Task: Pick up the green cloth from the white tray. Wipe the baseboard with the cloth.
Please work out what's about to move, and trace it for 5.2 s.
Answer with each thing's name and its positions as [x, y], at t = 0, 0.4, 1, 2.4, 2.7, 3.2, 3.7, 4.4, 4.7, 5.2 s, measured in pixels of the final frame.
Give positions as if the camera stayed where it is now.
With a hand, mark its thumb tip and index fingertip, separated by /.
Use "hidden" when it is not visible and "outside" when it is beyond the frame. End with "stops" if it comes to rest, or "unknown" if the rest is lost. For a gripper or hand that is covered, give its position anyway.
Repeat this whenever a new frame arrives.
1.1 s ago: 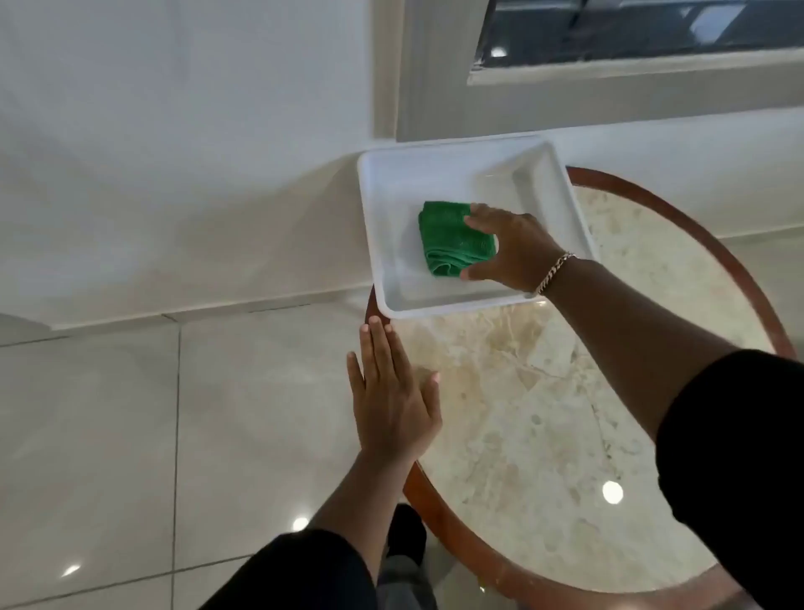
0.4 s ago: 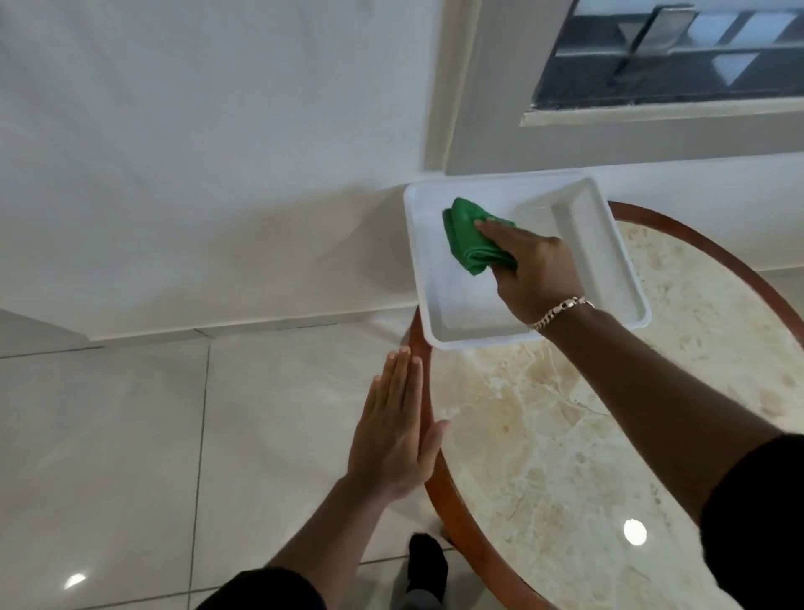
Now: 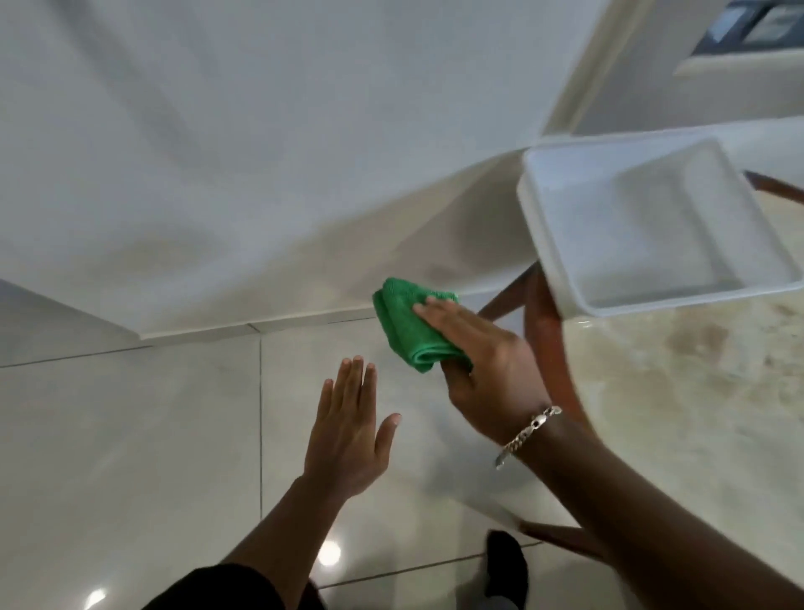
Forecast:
green cloth: [415, 325] [373, 358] [368, 334] [352, 334] [389, 323] [355, 327] [329, 331] [347, 327] [371, 323] [372, 323]
left hand: [396, 416]/[370, 372] [322, 408]/[308, 379] [319, 371]/[298, 346] [317, 369]/[294, 343] [318, 369]/[295, 344] [310, 374]/[285, 350] stops
right hand: [446, 351]/[419, 303] [386, 371]/[374, 347] [355, 348]/[370, 330] [341, 342]/[345, 331] [388, 331]/[390, 324] [354, 332]/[354, 327] [330, 338]/[329, 333] [347, 331]/[347, 327] [366, 332]/[369, 324] [371, 335]/[374, 325]

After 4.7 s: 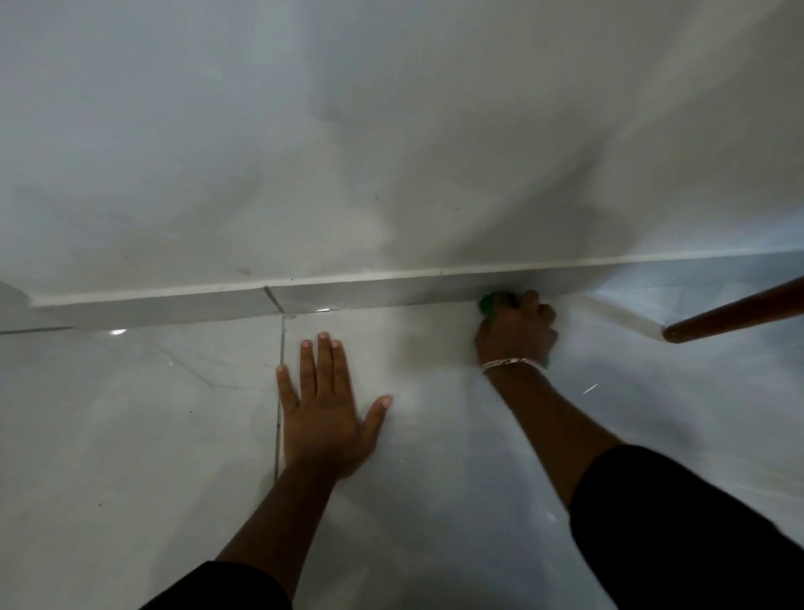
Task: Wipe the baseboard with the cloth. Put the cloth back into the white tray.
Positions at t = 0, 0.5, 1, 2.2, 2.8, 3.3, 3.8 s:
green cloth: [501, 307] [501, 307] [464, 307] [537, 304] [540, 303] [370, 317] hidden
left hand: [385, 395]/[335, 344] [383, 396]/[334, 345] [383, 397]/[336, 344] [381, 397]/[334, 343] [379, 397]/[336, 343] [324, 375]/[311, 355] unknown
right hand: [492, 323]/[494, 310] [500, 330]/[504, 312] [474, 329]/[468, 321] [542, 322]/[543, 305] [538, 323]/[530, 307] [383, 332]/[383, 319] unknown

